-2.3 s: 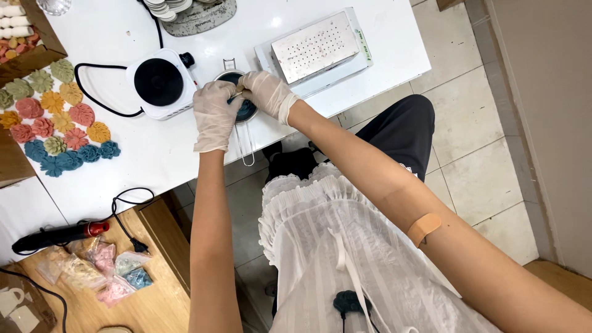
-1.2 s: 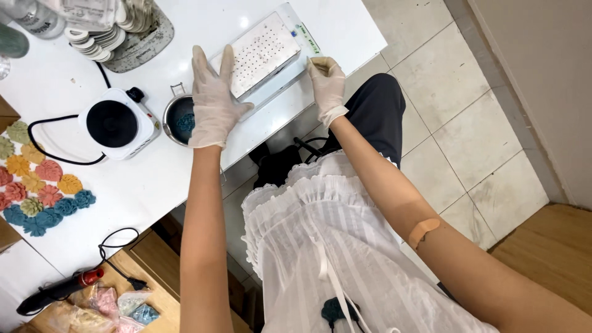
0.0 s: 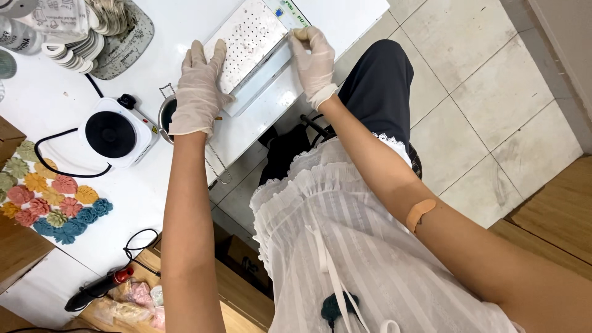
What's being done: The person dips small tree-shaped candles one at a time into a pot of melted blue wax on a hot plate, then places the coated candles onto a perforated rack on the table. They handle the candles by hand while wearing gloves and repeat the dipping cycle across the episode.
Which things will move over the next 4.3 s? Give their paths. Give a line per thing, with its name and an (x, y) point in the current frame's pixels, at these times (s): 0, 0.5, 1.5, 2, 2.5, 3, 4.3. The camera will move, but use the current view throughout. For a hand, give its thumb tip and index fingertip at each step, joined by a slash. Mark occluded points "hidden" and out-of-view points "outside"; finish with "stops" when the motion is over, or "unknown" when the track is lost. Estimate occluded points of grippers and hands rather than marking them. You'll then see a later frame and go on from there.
small translucent scraper: (290, 33) (284, 34) (289, 30) (281, 44) (257, 67) (273, 56) (261, 70)
left hand: (230, 107)/(220, 42) (231, 107)/(220, 40) (232, 102)/(220, 37) (231, 105)/(221, 41) (224, 101)/(222, 41) (216, 95)/(223, 43) (216, 95)/(226, 38)
right hand: (289, 37)/(291, 37) (286, 40)/(288, 40) (287, 31)/(289, 34) (280, 47)/(284, 48) (260, 73)/(264, 74) (270, 64)/(274, 63) (263, 73)/(268, 70)

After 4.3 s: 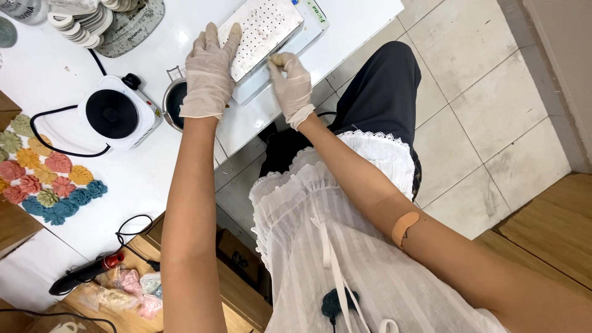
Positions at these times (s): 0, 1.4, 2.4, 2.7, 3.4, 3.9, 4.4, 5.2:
small translucent scraper: (269, 59) (267, 60) (256, 72) (245, 83) (252, 77) (250, 76) (270, 64) (273, 57)
right hand: (272, 62)/(276, 60) (267, 66)/(270, 64) (260, 72)/(263, 71) (247, 84)/(251, 84) (254, 80)/(258, 76) (251, 80)/(255, 76) (267, 70)/(270, 65) (275, 63)/(275, 59)

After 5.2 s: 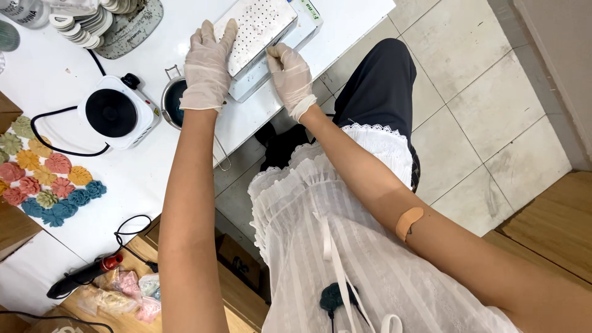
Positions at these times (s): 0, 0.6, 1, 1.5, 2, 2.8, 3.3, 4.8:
small translucent scraper: (267, 50) (269, 48) (261, 56) (246, 68) (257, 59) (272, 56) (269, 47) (272, 49)
right hand: (269, 56)/(269, 52) (268, 54)/(268, 52) (261, 62)/(261, 60) (249, 74)/(248, 70) (256, 66)/(256, 62) (274, 58)/(276, 53) (270, 51)/(274, 50) (270, 54)/(273, 53)

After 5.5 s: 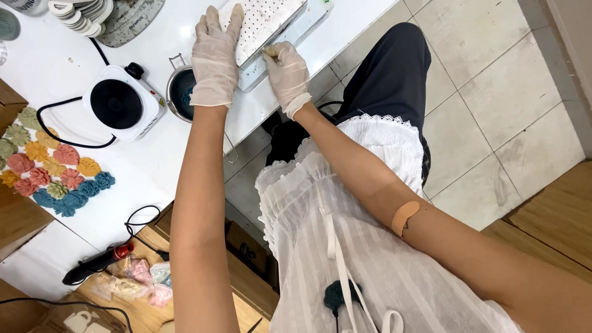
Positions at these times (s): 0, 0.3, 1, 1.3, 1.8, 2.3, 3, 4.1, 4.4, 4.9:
small translucent scraper: (264, 51) (261, 55) (266, 53) (270, 53) (254, 64) (270, 48) (270, 50) (258, 59) (266, 75) (272, 65)
left hand: (222, 63)/(237, 8) (220, 64)/(237, 8) (222, 56)/(239, 5) (221, 59)/(239, 4) (223, 61)/(240, 5) (223, 62)/(240, 7) (222, 62)/(239, 8) (222, 60)/(237, 9) (223, 69)/(237, 9) (273, 83)/(263, 70)
right hand: (262, 59)/(266, 58) (259, 60)/(263, 62) (264, 56)/(269, 55) (265, 54)/(266, 54) (256, 65)/(259, 63) (266, 53)/(269, 51) (269, 54)/(271, 51) (259, 63)/(261, 59) (266, 79)/(266, 72) (277, 71)/(278, 61)

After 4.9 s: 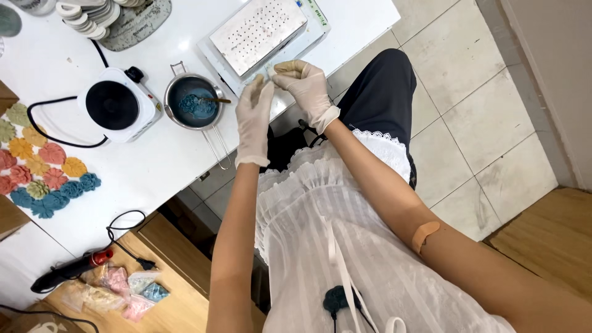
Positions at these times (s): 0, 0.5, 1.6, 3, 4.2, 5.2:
small translucent scraper: (271, 71) (247, 96) (304, 66) (308, 65) (250, 105) (238, 116)
left hand: (271, 87)/(261, 75) (242, 96)/(249, 89) (195, 110)/(194, 109) (229, 109)/(261, 115) (259, 113)/(234, 100) (260, 118)/(239, 106)
right hand: (275, 77)/(276, 68) (249, 99)/(250, 92) (305, 72)/(305, 63) (310, 66)/(313, 64) (251, 106)/(254, 103) (240, 120)/(243, 114)

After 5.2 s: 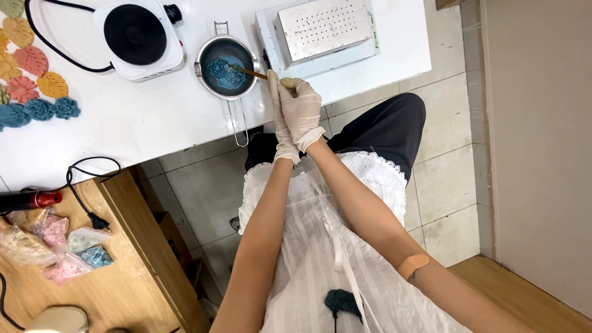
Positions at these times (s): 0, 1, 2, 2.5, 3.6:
small translucent scraper: (278, 82) (238, 73) (239, 74) (319, 81) (322, 59)
left hand: (289, 95)/(273, 75) (229, 72)/(241, 70) (233, 70)/(243, 73) (244, 73)/(230, 54) (281, 80)/(278, 51)
right hand: (280, 86)/(283, 82) (237, 74)/(242, 73) (242, 76)/(243, 74) (317, 83)/(319, 79) (322, 64)/(323, 60)

